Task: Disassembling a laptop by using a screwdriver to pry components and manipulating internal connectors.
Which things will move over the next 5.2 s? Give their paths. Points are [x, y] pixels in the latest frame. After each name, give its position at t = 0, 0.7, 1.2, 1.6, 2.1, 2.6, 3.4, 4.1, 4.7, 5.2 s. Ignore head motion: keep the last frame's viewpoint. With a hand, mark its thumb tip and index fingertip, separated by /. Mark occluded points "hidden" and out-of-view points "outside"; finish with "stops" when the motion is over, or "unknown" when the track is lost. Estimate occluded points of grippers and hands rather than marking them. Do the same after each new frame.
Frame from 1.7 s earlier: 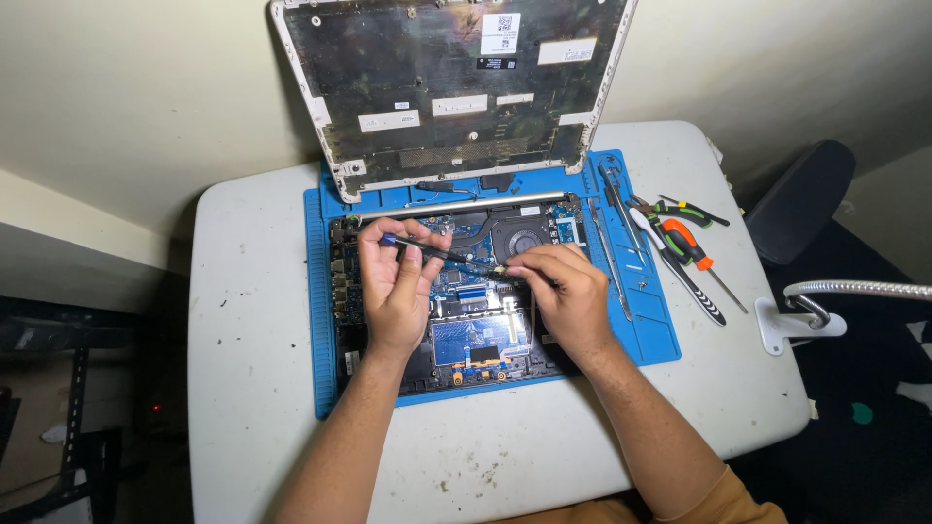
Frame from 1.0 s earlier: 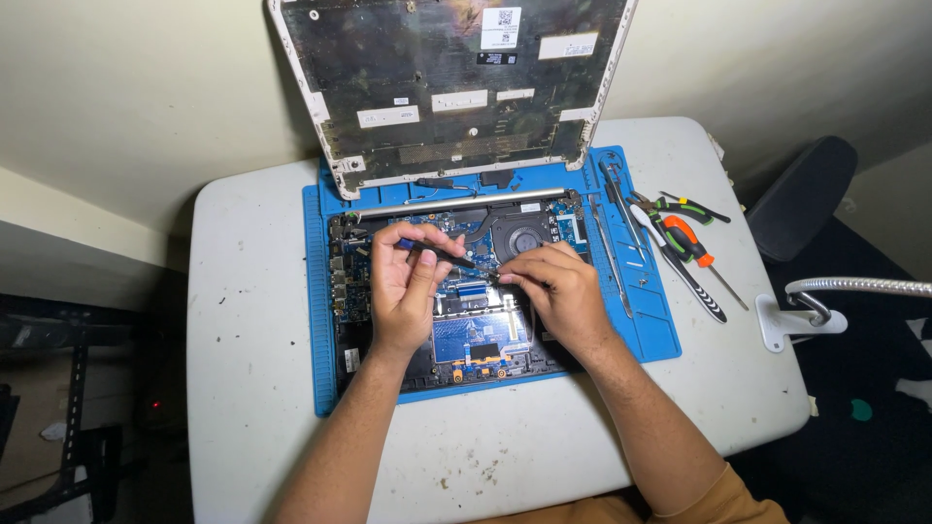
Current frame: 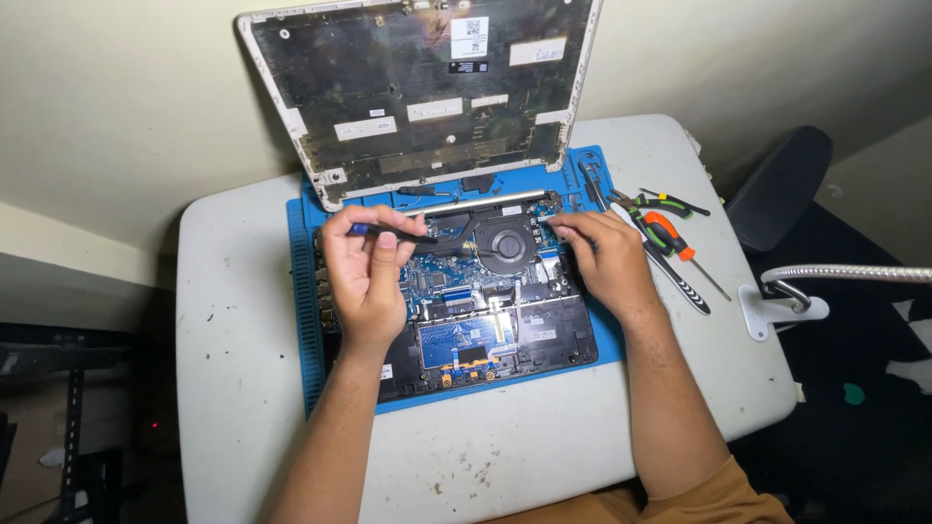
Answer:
black precision screwdriver with blue cap: [414, 237] [524, 184] [523, 179] [529, 181] [545, 184] [561, 177] [554, 176] [557, 175] [411, 220] [402, 249]
left hand: [382, 231]/[370, 216] [517, 158]/[533, 138] [514, 152]/[536, 135] [523, 156]/[549, 144] [570, 171]/[583, 147] [586, 168]/[592, 132] [585, 177]/[595, 132] [562, 180]/[588, 132] [358, 212]/[316, 189] [354, 246]/[313, 226]
right hand: [559, 224]/[548, 222] [543, 226]/[529, 223] [544, 224]/[531, 221] [542, 226]/[529, 222] [538, 228]/[530, 223] [529, 227]/[545, 202] [534, 225]/[554, 172] [534, 224]/[548, 177] [522, 239]/[519, 213] [499, 252]/[502, 238]

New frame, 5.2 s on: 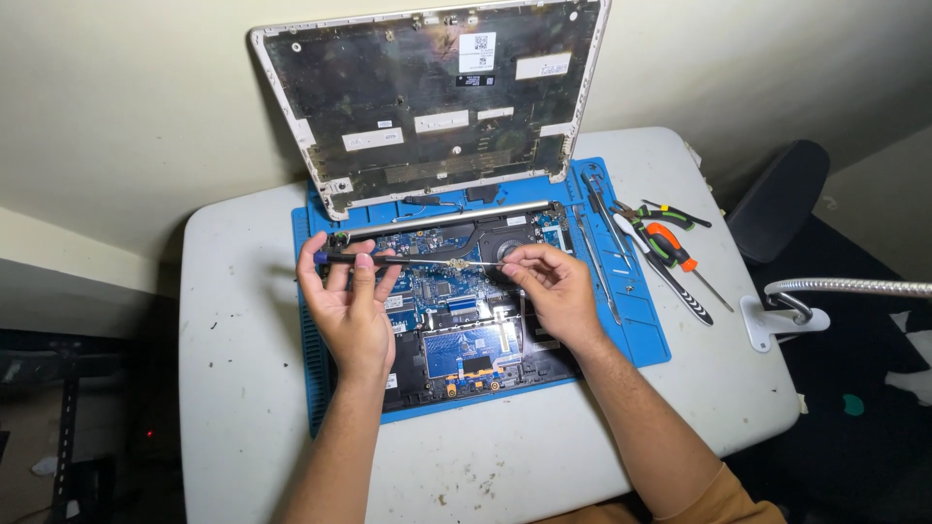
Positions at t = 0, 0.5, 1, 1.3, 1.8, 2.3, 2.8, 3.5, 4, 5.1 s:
black precision screwdriver with blue cap: [408, 261] [415, 271] [420, 276] [418, 277] [422, 268] [427, 274] [424, 275] [409, 266] [379, 255] [381, 259]
left hand: [360, 257]/[320, 236] [377, 269]/[337, 242] [394, 276]/[361, 261] [384, 273]/[349, 273] [380, 267]/[345, 238] [395, 274]/[360, 241] [397, 274]/[361, 239] [366, 262]/[330, 234] [330, 255]/[290, 232] [340, 258]/[302, 232]
right hand: [504, 264]/[506, 250] [499, 271]/[498, 276] [496, 269]/[494, 275] [499, 268]/[497, 272] [508, 266]/[504, 269] [493, 275]/[493, 278] [489, 283]/[488, 288] [490, 289]/[495, 280] [505, 389]/[511, 375] [515, 403]/[505, 375]

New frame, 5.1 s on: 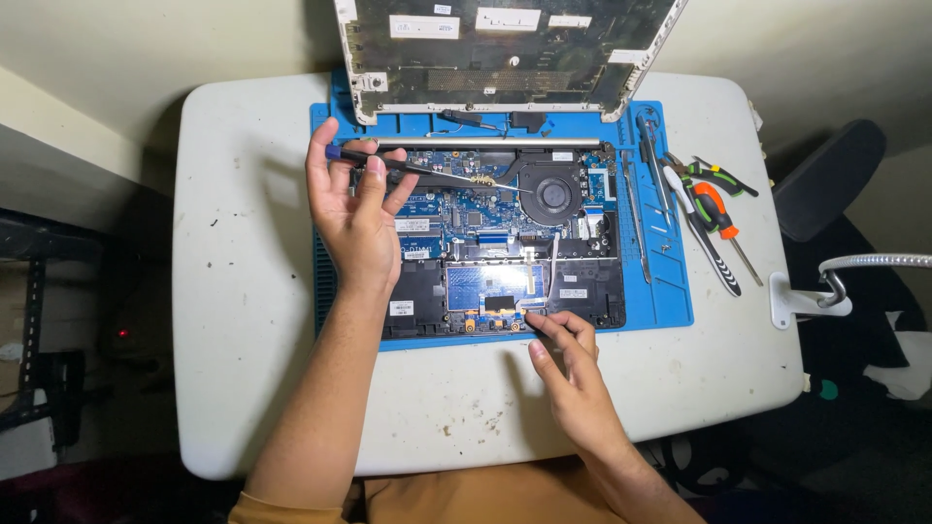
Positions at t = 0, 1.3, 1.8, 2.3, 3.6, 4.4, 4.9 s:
black precision screwdriver with blue cap: [421, 170] [417, 170] [410, 172] [418, 174] [305, 160] [309, 164] [345, 142]
orange touchpad button board with white ribbon cable: [498, 320] [596, 251] [550, 98] [535, 119] stops
left hand: [376, 161]/[334, 124] [359, 156]/[313, 121] [359, 157]/[317, 123] [367, 159]/[326, 124] [276, 155]/[242, 110] [280, 158]/[257, 117] [335, 136]/[348, 93]
right hand: [538, 345]/[527, 317] [611, 256]/[608, 253] [569, 109]/[571, 117] [555, 125]/[548, 123] [505, 231]/[505, 211] stops

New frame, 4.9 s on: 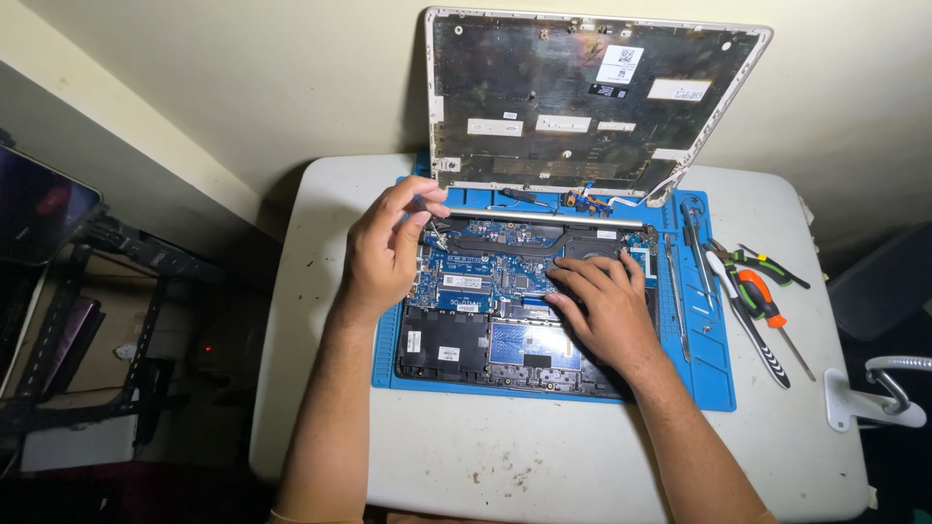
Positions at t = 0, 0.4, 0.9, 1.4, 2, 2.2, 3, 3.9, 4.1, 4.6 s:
black precision screwdriver with blue cap: [425, 214] [431, 211] [420, 211] [427, 212] [430, 210] [433, 214] [431, 214] [439, 209] [435, 217] [374, 224]
left hand: [419, 209]/[432, 180] [438, 210]/[449, 177] [444, 201]/[426, 170] [445, 205]/[426, 171] [454, 218]/[433, 164] [430, 210]/[438, 170] [452, 216]/[443, 172] [443, 213]/[456, 174] [460, 215]/[449, 178] [358, 209]/[300, 190]

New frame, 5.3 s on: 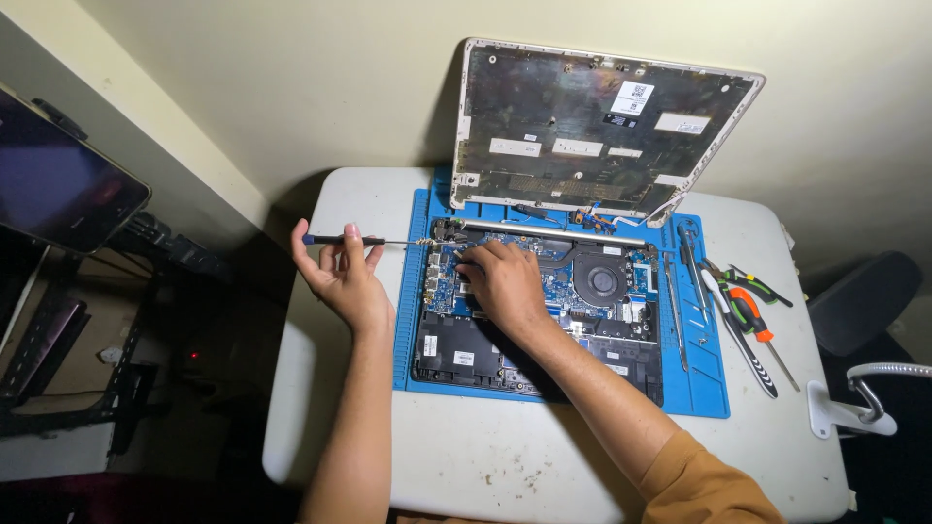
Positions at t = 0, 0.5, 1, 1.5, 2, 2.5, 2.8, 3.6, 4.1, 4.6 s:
black precision screwdriver with blue cap: [382, 242] [391, 244] [422, 251] [430, 253] [432, 253] [416, 247] [406, 244] [413, 242] [421, 239] [482, 207]
left hand: [350, 229]/[302, 223] [358, 232]/[313, 221] [398, 233]/[351, 217] [418, 237]/[371, 218] [412, 238]/[367, 220] [397, 237]/[346, 220] [391, 240]/[348, 221] [399, 238]/[363, 221] [410, 236]/[386, 215] [489, 206]/[509, 176]
right hand: [464, 268]/[465, 261] [467, 260]/[467, 258] [503, 251]/[509, 235] [489, 272]/[492, 253] [491, 271]/[500, 250] [498, 272]/[504, 259] [517, 286]/[520, 268] [518, 288]/[522, 274] stops

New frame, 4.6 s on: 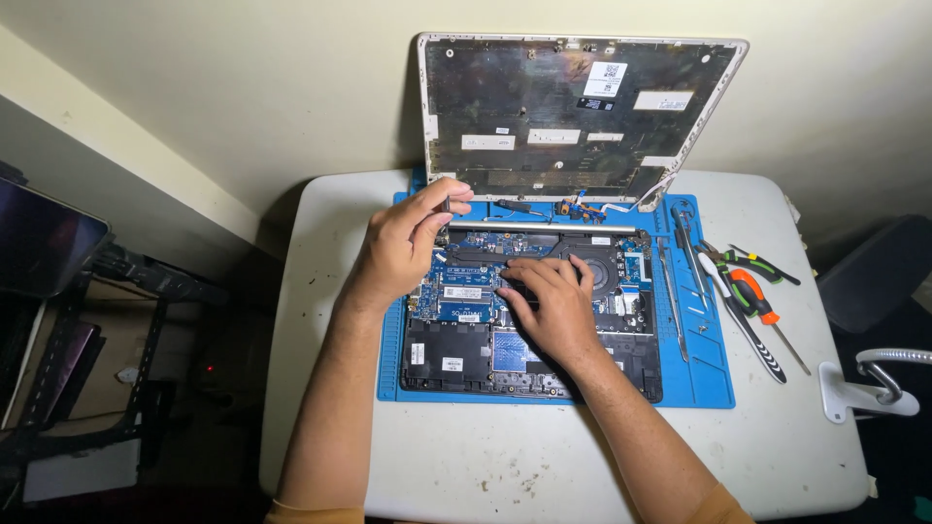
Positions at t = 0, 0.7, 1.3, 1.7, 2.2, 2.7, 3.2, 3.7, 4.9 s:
black precision screwdriver with blue cap: [441, 213] [448, 205] [442, 206] [436, 207] [436, 210] [439, 211] [439, 210] [430, 213] [436, 256]
left hand: [450, 211]/[465, 178] [454, 199]/[471, 168] [443, 206]/[452, 159] [461, 210]/[441, 160] [462, 212]/[436, 157] [457, 213]/[443, 163] [458, 211]/[445, 159] [442, 213]/[427, 164] [416, 243]/[360, 225]
right hand: [501, 288]/[505, 275] [503, 288]/[506, 277] [503, 288]/[506, 277] [502, 289]/[506, 276] [502, 288]/[507, 277] [503, 289]/[506, 278] [503, 289]/[506, 278] [503, 290]/[506, 277] [520, 276]/[524, 268]

